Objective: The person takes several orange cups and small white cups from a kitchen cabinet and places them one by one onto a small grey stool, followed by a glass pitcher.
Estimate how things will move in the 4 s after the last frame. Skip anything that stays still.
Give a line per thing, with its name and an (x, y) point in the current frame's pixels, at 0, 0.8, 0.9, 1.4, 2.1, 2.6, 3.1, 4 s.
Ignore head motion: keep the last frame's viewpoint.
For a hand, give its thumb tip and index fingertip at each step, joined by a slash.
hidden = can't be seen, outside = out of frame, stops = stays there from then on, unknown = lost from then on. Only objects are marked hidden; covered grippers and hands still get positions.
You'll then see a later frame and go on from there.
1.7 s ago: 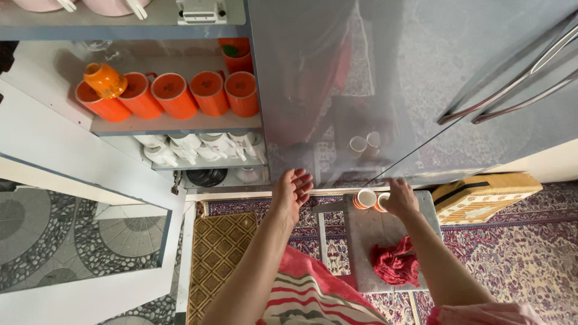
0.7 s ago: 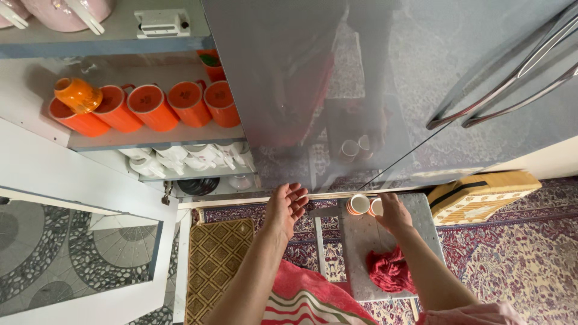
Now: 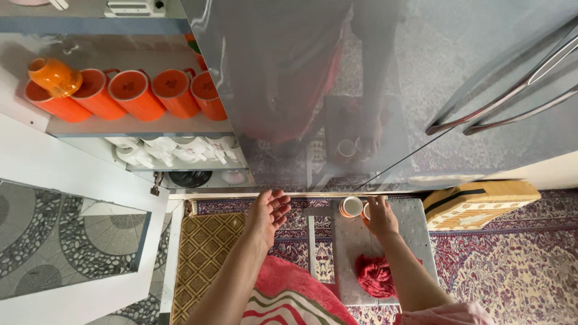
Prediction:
small amber cup with white interior: (55, 77) (55, 77) (55, 77) (55, 77) (61, 88) (129, 163) (335, 194) (386, 214)
left hand: (270, 191)/(283, 193) (275, 188)/(288, 189) (275, 187)/(288, 188) (182, 177)/(194, 171) (60, 162)/(86, 150) (109, 158)/(133, 145) (309, 181)/(320, 186) (330, 185)/(343, 191)
right hand: (365, 221)/(369, 197) (367, 220)/(367, 188) (366, 220)/(369, 186) (194, 200)/(192, 185) (55, 107)/(35, 66) (107, 195)/(88, 136) (331, 214)/(335, 174) (383, 227)/(387, 203)

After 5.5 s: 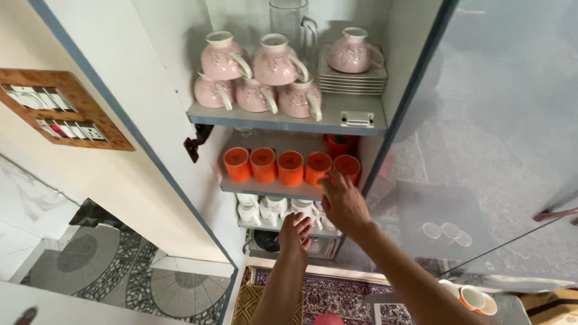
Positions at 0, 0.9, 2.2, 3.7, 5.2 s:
orange mug: (345, 170) (327, 200) (529, 308) (519, 294) (519, 294)
orange mug: (318, 169) (318, 169) (318, 169) (318, 169) (358, 225)
red cloth: outside outside outside (419, 294) (338, 244)
left hand: (292, 214)/(303, 214) (308, 211)/(322, 215) (481, 296)/(478, 302) (404, 257)/(406, 262) (343, 222)/(351, 226)
right hand: (326, 196)/(325, 184) (326, 216)/(337, 184) (527, 317)/(515, 319) (412, 310)/(421, 287) (352, 238)/(373, 203)

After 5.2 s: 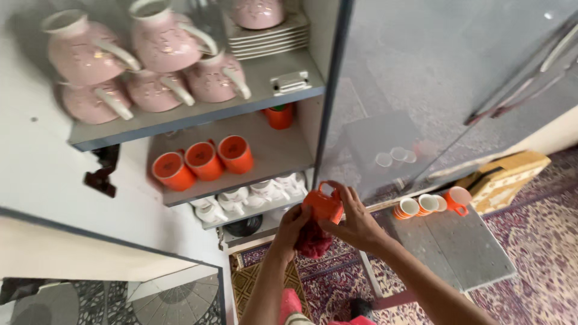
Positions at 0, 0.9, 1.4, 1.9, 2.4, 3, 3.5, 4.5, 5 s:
orange mug: (322, 205) (477, 236) (473, 219) (478, 211) stops
orange mug: (236, 153) (236, 153) (236, 153) (236, 153) (236, 153) (236, 153) (236, 153) (252, 177) (359, 219)
red cloth: (312, 238) (465, 241) (448, 245) (442, 249) (440, 249) (444, 255) (458, 260) stops
left hand: (307, 205)/(315, 205) (451, 218)/(443, 234) (424, 230)/(430, 235) (422, 238)/(425, 240) (425, 235)/(402, 236) (396, 233)/(393, 238) (333, 213)/(331, 214) (237, 210)/(241, 206) (337, 196)/(339, 203)
right hand: (322, 221)/(330, 178) (476, 234)/(478, 235) (470, 222)/(469, 226) (467, 219)/(473, 213) (433, 258)/(434, 239) (432, 243)/(437, 224) (355, 232)/(350, 222) (249, 194)/(260, 146) (363, 235)/(366, 190)

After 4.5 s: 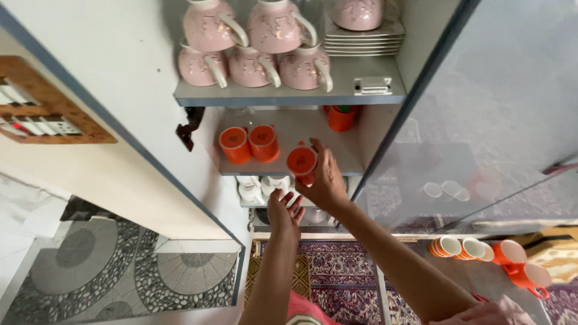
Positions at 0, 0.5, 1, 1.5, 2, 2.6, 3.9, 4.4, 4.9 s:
orange mug: (303, 164) (387, 232) (497, 276) (522, 270) (534, 247) (531, 248) (538, 249) stops
orange mug: (264, 143) (264, 143) (264, 143) (264, 143) (264, 143) (264, 143) (264, 143) (265, 142) (377, 213)
left hand: (280, 191)/(282, 189) (375, 205)/(375, 213) (502, 251)/(482, 253) (548, 276)/(527, 240) (491, 218)/(481, 220) (477, 218)/(478, 223) (265, 190)/(271, 189) (265, 185)/(275, 181) (352, 198)/(369, 196)
right hand: (296, 179)/(317, 137) (394, 247)/(409, 205) (504, 288)/(522, 248) (525, 285)/(543, 243) (533, 253)/(559, 238) (527, 254)/(552, 239) (256, 147)/(261, 111) (268, 159)/(263, 120) (385, 229)/(395, 196)

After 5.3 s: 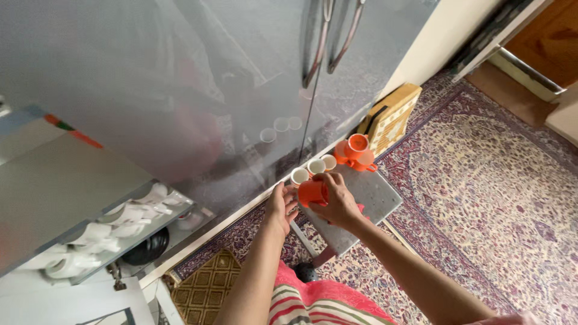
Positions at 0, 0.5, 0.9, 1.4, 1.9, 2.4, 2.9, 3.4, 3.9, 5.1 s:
orange mug: (312, 193) (358, 184) (367, 183) (366, 182) (364, 180) (361, 180) (359, 184) stops
left hand: (280, 184)/(291, 188) (295, 169)/(311, 171) (300, 171)/(310, 174) (297, 171)/(307, 174) (296, 171)/(307, 173) (293, 174)/(303, 176) (287, 176)/(299, 179) (275, 184)/(286, 184) (272, 185)/(283, 186) (280, 182)/(291, 184)
right hand: (310, 206)/(316, 176) (354, 191)/(364, 172) (363, 190)/(379, 173) (362, 189)/(377, 172) (356, 182)/(376, 170) (354, 183)/(371, 170) (359, 174)/(369, 167) (361, 164)/(367, 165) (361, 166)/(367, 166) (356, 194)/(361, 166)

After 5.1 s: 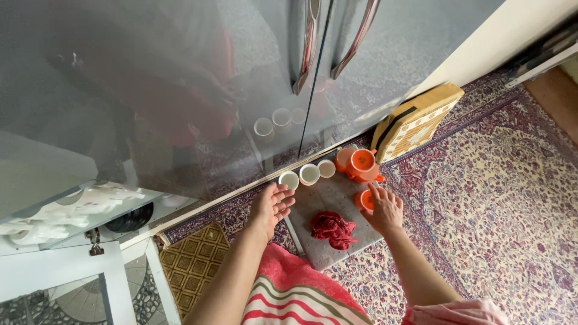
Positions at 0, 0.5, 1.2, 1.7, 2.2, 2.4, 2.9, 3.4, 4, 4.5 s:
orange mug: (366, 200) (387, 198) (382, 193) (378, 189) (379, 188) (379, 187) (383, 192) stops
left hand: (274, 184)/(287, 187) (286, 186)/(297, 188) (273, 189)/(286, 191) (270, 189)/(282, 192) (267, 190)/(280, 192) (265, 191)/(277, 192) (263, 189)/(276, 190) (104, 229)/(123, 218) outside/(5, 261) outside/(5, 257)
right hand: (359, 210)/(372, 182) (377, 208)/(407, 193) (371, 195)/(376, 195) (367, 187)/(376, 194) (367, 186)/(384, 193) (366, 186)/(385, 192) (320, 198)/(346, 178) (83, 253)/(71, 232) outside outside

